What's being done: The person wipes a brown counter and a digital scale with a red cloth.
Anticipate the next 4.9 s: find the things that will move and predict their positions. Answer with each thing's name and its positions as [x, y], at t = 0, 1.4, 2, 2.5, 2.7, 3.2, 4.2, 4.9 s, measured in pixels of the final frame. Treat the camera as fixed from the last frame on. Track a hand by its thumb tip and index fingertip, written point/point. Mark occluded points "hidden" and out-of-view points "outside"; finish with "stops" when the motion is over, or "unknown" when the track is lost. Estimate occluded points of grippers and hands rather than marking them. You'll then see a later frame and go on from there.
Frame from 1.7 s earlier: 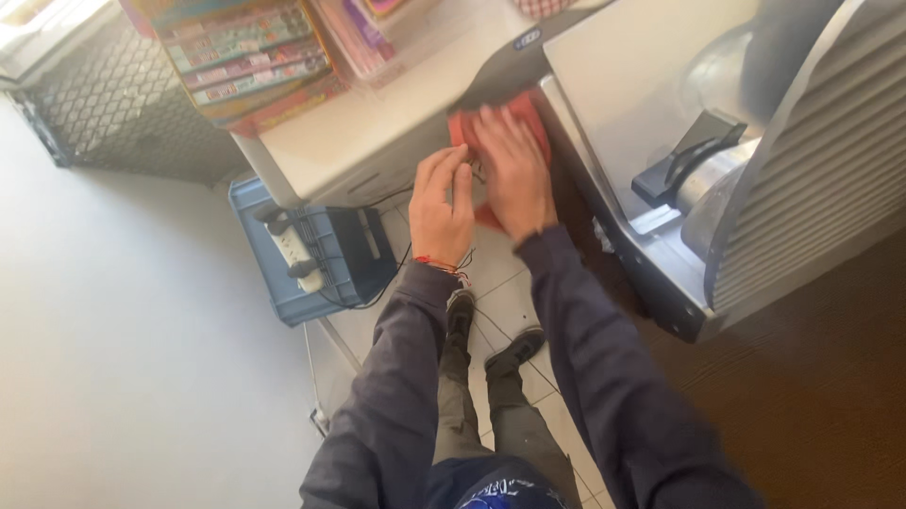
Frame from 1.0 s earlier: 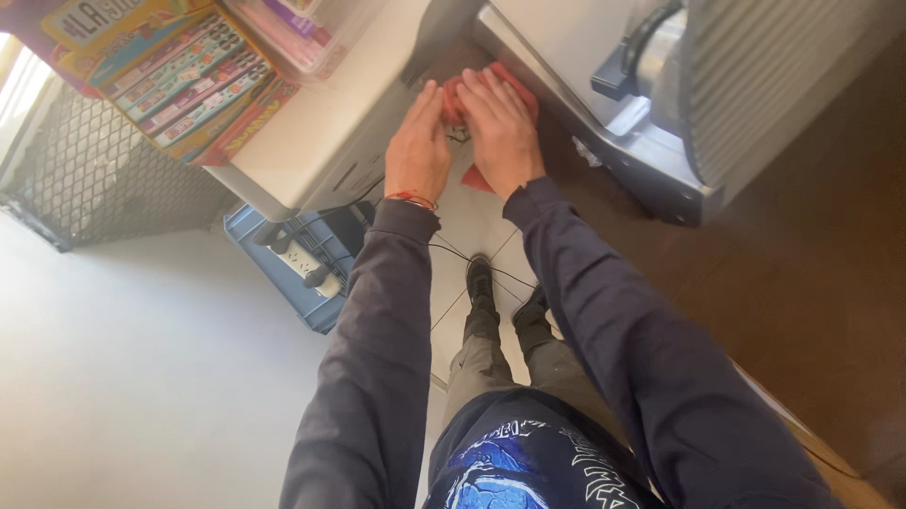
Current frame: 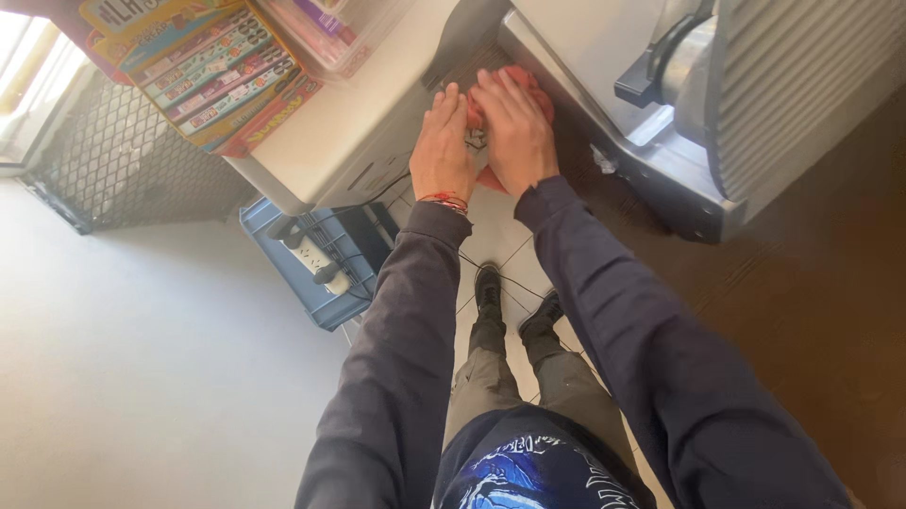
red cloth: [510, 110] [503, 143] [666, 289] [496, 118] [489, 91] [618, 264] [669, 309] [756, 482]
left hand: [447, 137]/[462, 97] [443, 107]/[437, 71] [455, 113]/[449, 86] [438, 125]/[455, 85] [427, 136]/[447, 77] [423, 141]/[441, 89] [683, 322]/[699, 322] [723, 405]/[729, 408]
right hand: [490, 114]/[472, 90] [470, 152]/[461, 125] [641, 292]/[639, 269] [475, 125]/[467, 100] [473, 95]/[459, 64] [601, 264]/[600, 240] [633, 318]/[632, 303] [758, 474]/[769, 458]

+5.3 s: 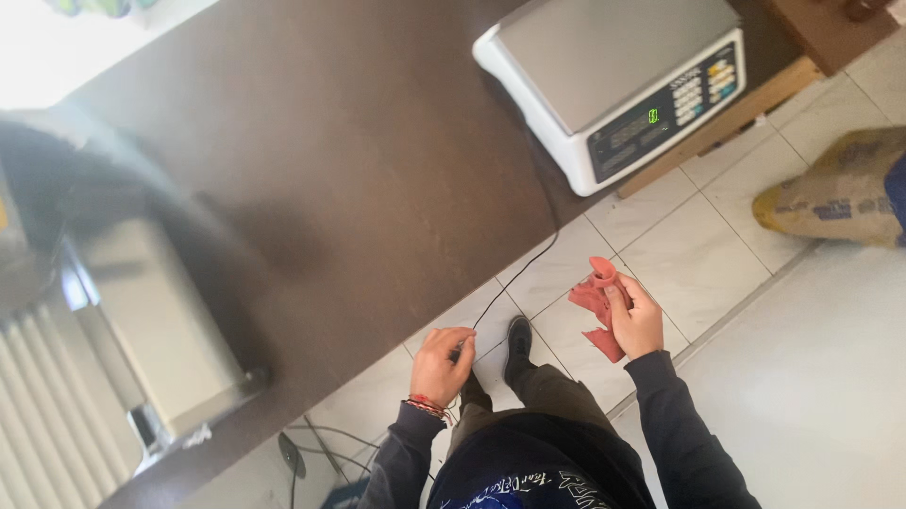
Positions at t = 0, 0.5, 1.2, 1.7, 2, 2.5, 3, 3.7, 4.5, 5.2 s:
red cloth: [599, 303] [724, 235] outside outside outside outside outside outside outside outside
left hand: [470, 339]/[476, 336] [740, 265]/[707, 208] outside outside outside outside outside outside outside outside
right hand: [609, 286]/[606, 273] [730, 234]/[730, 225] outside outside outside outside outside outside outside outside

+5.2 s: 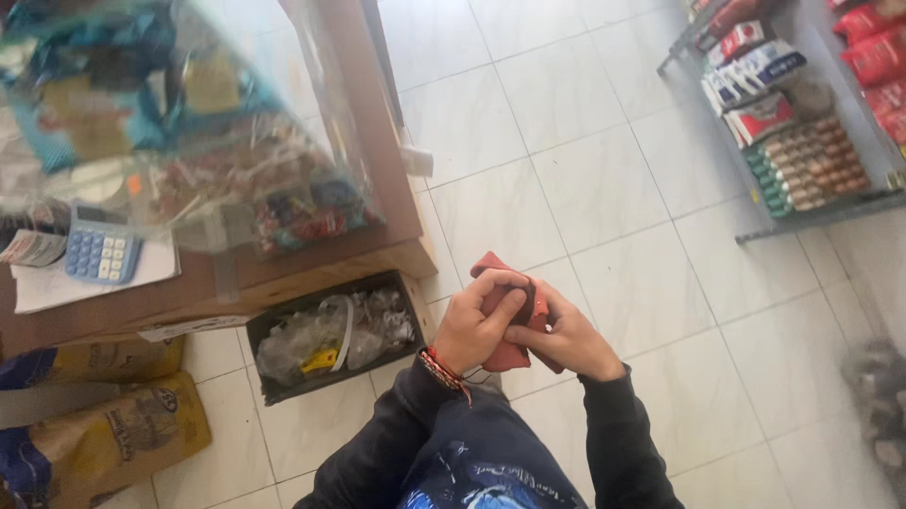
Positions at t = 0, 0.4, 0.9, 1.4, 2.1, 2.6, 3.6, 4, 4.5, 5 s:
red cloth: [510, 314] [570, 95] outside outside outside outside outside outside outside outside
left hand: [522, 297]/[528, 281] [571, 72]/[557, 30] outside outside outside outside outside outside outside outside
right hand: [499, 339]/[503, 284] [581, 80]/[566, 84] outside outside outside outside outside outside outside outside

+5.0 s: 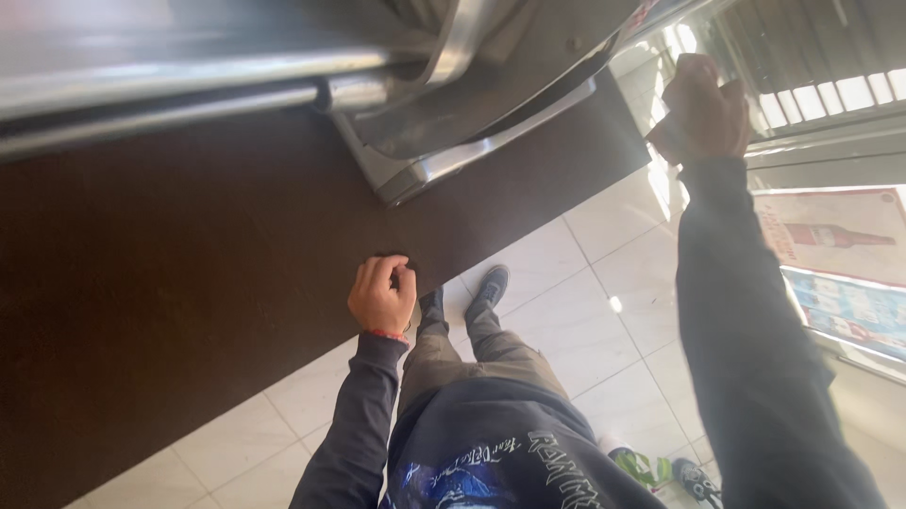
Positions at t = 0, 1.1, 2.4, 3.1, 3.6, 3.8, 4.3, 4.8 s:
red cloth: [691, 107] [622, 108] [642, 131] [467, 215] [500, 214] [482, 229] [602, 153] [449, 240]
left hand: [397, 264]/[406, 260] [551, 181]/[560, 177] [549, 160]/[551, 175] [411, 266]/[407, 288] [406, 264]/[403, 287] [396, 267]/[401, 287] [406, 271]/[408, 284] [276, 371]/[311, 373]
right hand: [683, 147]/[677, 105] [587, 107]/[601, 76] [615, 165]/[596, 130] [421, 245]/[411, 216] [455, 221]/[461, 183] [451, 257]/[441, 226] [562, 146]/[576, 106] [400, 239]/[416, 198]

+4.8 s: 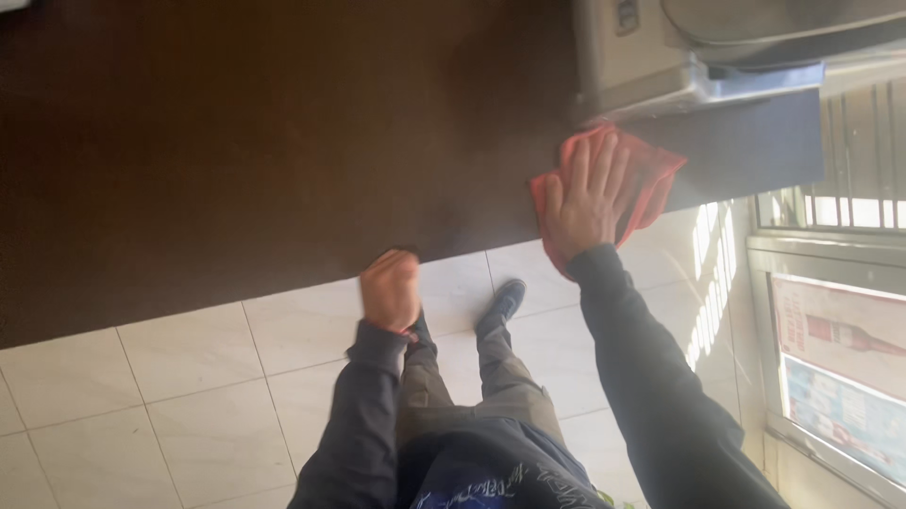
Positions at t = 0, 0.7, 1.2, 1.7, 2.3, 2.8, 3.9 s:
red cloth: [603, 189] [325, 233] [593, 204] [512, 100] [529, 61] [388, 182] [566, 186]
left hand: [398, 255]/[417, 277] [252, 251]/[267, 277] [253, 241]/[271, 259] [251, 247]/[265, 272] [248, 248]/[259, 275] [247, 244]/[265, 263] [238, 261]/[246, 273]
right hand: [552, 171]/[581, 136] [284, 259]/[269, 224] [548, 173]/[582, 150] [463, 77]/[489, 40] [513, 9]/[543, 8] [353, 180]/[345, 155] [512, 175]/[540, 142]

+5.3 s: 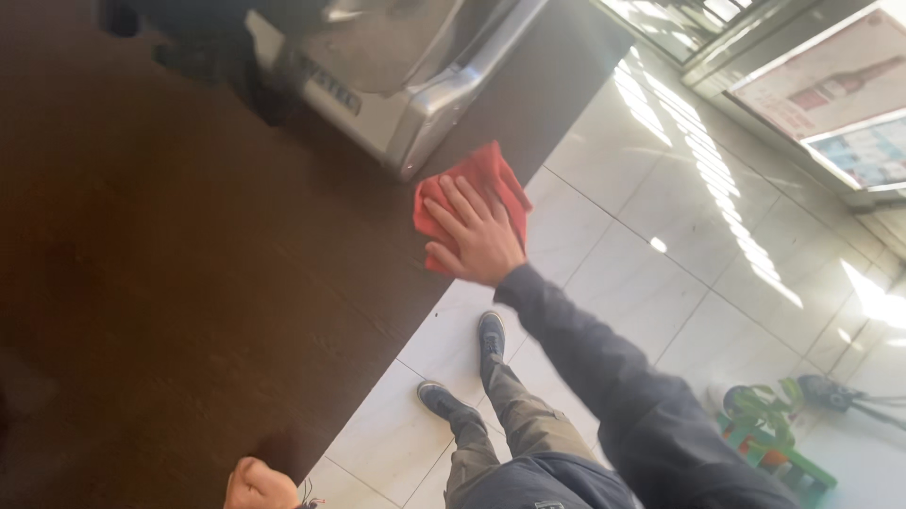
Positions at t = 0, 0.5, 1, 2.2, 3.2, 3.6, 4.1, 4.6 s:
red cloth: [473, 209] [592, 44] [617, 42] [298, 423] [311, 427] [340, 252] [229, 380] [203, 172]
right hand: [434, 230]/[438, 184] [537, 69]/[543, 53] [577, 38]/outside [299, 425]/[263, 428] [290, 472]/[265, 444] [287, 270]/[297, 222] [211, 431]/[177, 393] [163, 213]/[152, 158]

